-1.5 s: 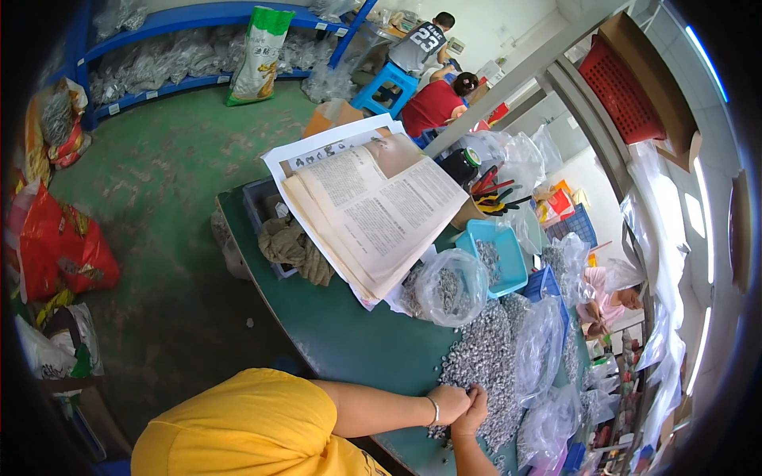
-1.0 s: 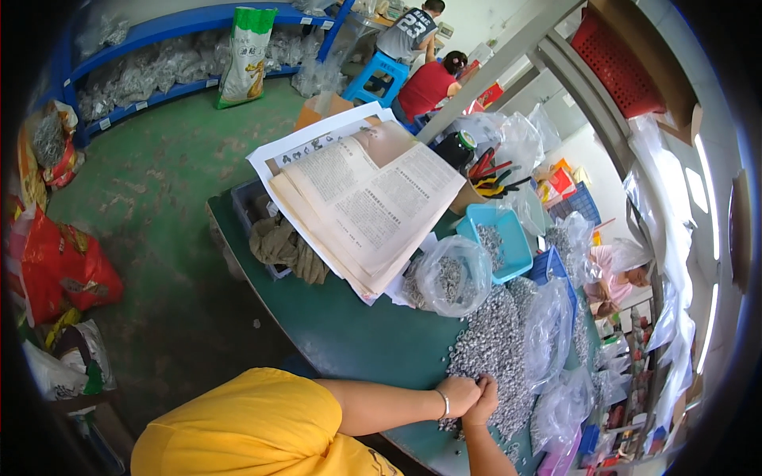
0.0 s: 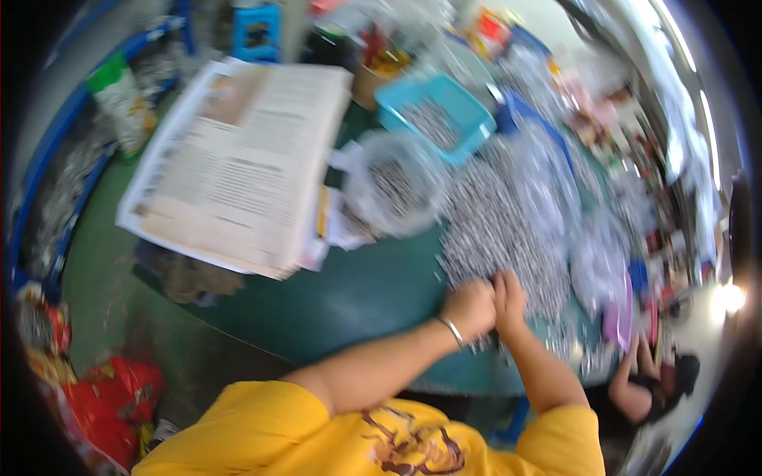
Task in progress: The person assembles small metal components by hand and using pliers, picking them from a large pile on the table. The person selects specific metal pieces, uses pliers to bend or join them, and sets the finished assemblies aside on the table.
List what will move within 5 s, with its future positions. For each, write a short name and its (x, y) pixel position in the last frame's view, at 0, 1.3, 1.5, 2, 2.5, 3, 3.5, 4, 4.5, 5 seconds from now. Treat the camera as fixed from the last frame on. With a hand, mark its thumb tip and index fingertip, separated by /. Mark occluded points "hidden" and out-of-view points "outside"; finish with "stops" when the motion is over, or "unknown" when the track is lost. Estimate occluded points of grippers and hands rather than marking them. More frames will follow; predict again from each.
small bunch of silver metal shells: hidden hidden hidden (508, 297) (500, 267) (500, 286) (499, 304) (498, 293) (498, 299) (495, 284)
small bunch of silver metal shells: hidden hidden (504, 278) (521, 290) (536, 282) (528, 286) (519, 290) (519, 298) (506, 311) (510, 307)
left hand: (495, 303)/(491, 302) (478, 279)/(475, 274) (476, 277)/(475, 273) (502, 300)/(503, 294) (491, 267)/(499, 265) (469, 311)/(464, 302) (495, 309)/(502, 299) (498, 298)/(496, 289) (496, 304)/(498, 292) (496, 289)/(498, 280)
right hand: (498, 280)/(498, 275) (501, 278)/(503, 275) (507, 280)/(505, 279) (529, 289)/(523, 289) (542, 279)/(542, 275) (502, 288)/(503, 288) (522, 294)/(522, 286) (518, 300)/(512, 299) (513, 311)/(510, 309) (508, 300)/(507, 298)

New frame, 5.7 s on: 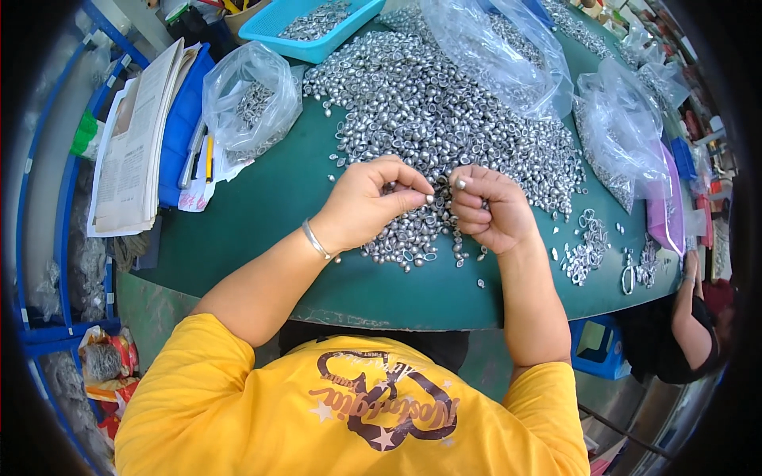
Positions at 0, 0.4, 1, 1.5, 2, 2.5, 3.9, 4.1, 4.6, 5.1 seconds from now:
small bunch of silver metal shells: (429, 199) (385, 194) hidden hidden hidden hidden (395, 212) (349, 224) (369, 226) (388, 227)
small bunch of silver metal shells: (461, 184) (478, 204) hidden hidden (474, 221) hidden hidden (479, 255) (477, 247) (475, 240)
left hand: (422, 200)/(426, 195) (386, 165)/(406, 172) unknown
right hand: (465, 178)/(455, 179) (472, 181)/(466, 188) (412, 240)/(408, 231) (410, 249)/(407, 238) (477, 203)/(465, 212) (425, 266)/(430, 258) (431, 255)/(431, 252) (468, 251)/(463, 243) (444, 247)/(443, 241) (475, 225)/(471, 227)

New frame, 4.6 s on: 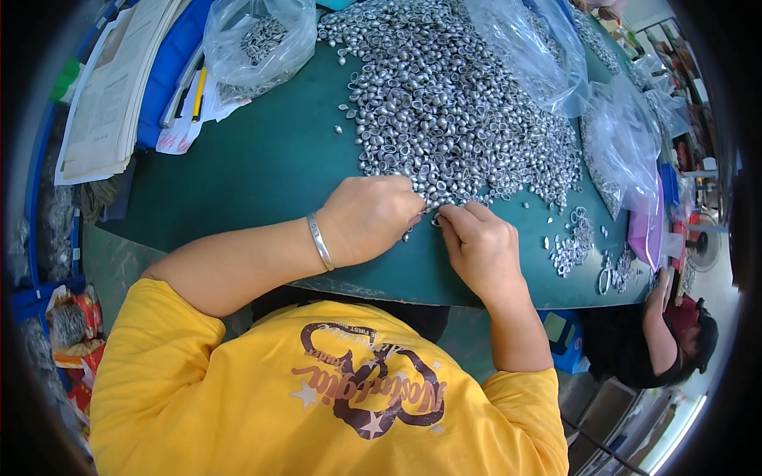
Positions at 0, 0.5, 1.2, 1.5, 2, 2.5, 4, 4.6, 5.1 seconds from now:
small bunch of silver metal shells: (381, 186) (401, 190) (385, 177) (386, 170) (488, 175) hidden hidden hidden hidden
small bunch of silver metal shells: (488, 225) (485, 218) (468, 169) (477, 186) (481, 179) hidden hidden hidden hidden
small silver metal piece: hidden hidden hidden hidden hidden hidden hidden (459, 137) (451, 174)
left hand: (413, 219)/(412, 213) (428, 206)/(427, 202) (401, 147)/(406, 161) (393, 142)/(399, 161) (468, 190)/(477, 180) (387, 125)/(391, 113) (425, 203)/(419, 129) (425, 203)/(421, 130) (438, 187)/(443, 167)
right hand: (448, 220)/(449, 213) (487, 203)/(483, 204) (478, 162)/(463, 149) (480, 168)/(470, 166) (498, 143)/(486, 139) (578, 41)/(567, 34) (442, 111)/(448, 106) (456, 145)/(467, 133) (458, 189)/(476, 177)

